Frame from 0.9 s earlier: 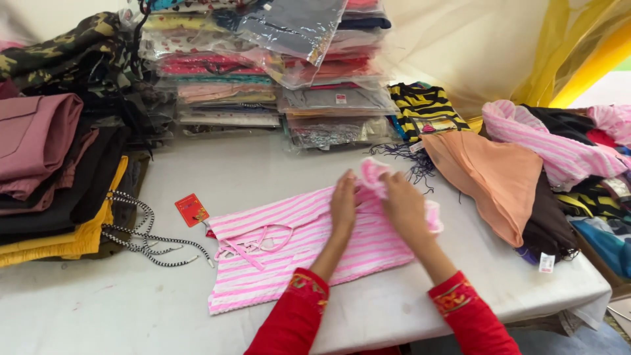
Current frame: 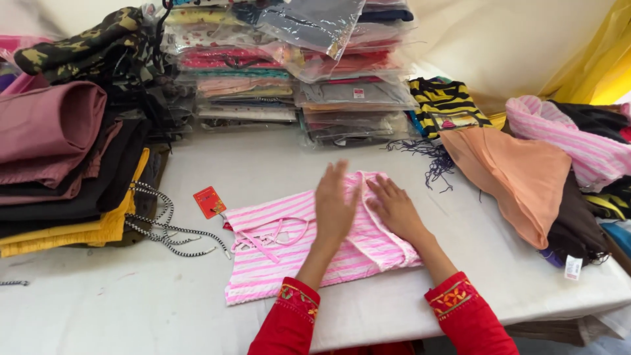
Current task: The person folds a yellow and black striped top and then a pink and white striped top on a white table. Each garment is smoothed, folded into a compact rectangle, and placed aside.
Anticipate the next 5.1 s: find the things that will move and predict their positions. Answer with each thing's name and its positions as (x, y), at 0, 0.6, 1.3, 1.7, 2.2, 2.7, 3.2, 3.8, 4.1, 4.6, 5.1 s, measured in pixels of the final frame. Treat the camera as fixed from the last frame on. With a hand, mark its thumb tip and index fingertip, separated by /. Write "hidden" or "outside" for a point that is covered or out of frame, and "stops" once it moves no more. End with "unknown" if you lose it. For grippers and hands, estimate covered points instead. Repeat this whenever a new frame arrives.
pink and white striped top: (317, 237) (328, 232) (382, 210) (368, 217) (352, 219) (344, 223) (343, 216) (353, 211) (350, 217) (345, 204) (358, 193)
left hand: (361, 184)/(343, 162) (386, 218)/(360, 188) (333, 165)/(334, 165) (339, 185)/(312, 172) (305, 184)/(286, 165) (349, 229)/(333, 199) (357, 258)/(362, 230) (308, 199)/(305, 193) (309, 203)/(277, 193) (304, 207)/(269, 186) (320, 208)/(298, 187)
right hand: (369, 203)/(370, 181) (392, 203)/(406, 201) (398, 168)/(412, 151) (347, 168)/(346, 163) (367, 185)/(365, 174) (349, 208)/(349, 183) (389, 173)/(386, 174) (424, 163)/(395, 173) (390, 185)/(395, 179) (382, 195)/(399, 177) (397, 187)/(413, 160)

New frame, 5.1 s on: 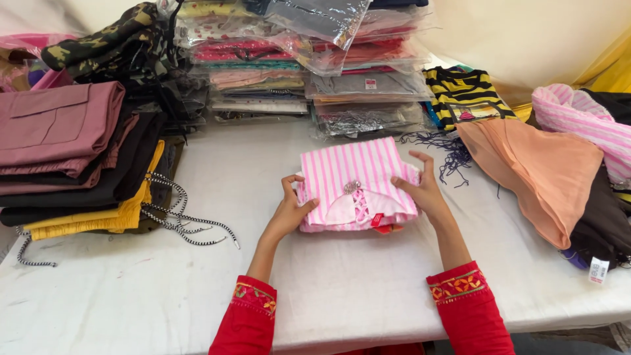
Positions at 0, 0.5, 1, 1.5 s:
pink and white striped top: (355, 185) (355, 198) (355, 197) (353, 203)
left hand: (317, 199)/(298, 179) (320, 198)/(295, 174) (320, 199)/(297, 177) (341, 207)/(331, 179)
right hand: (392, 180)/(412, 153) (387, 190)/(391, 172) (385, 193)/(387, 177) (358, 205)/(363, 185)

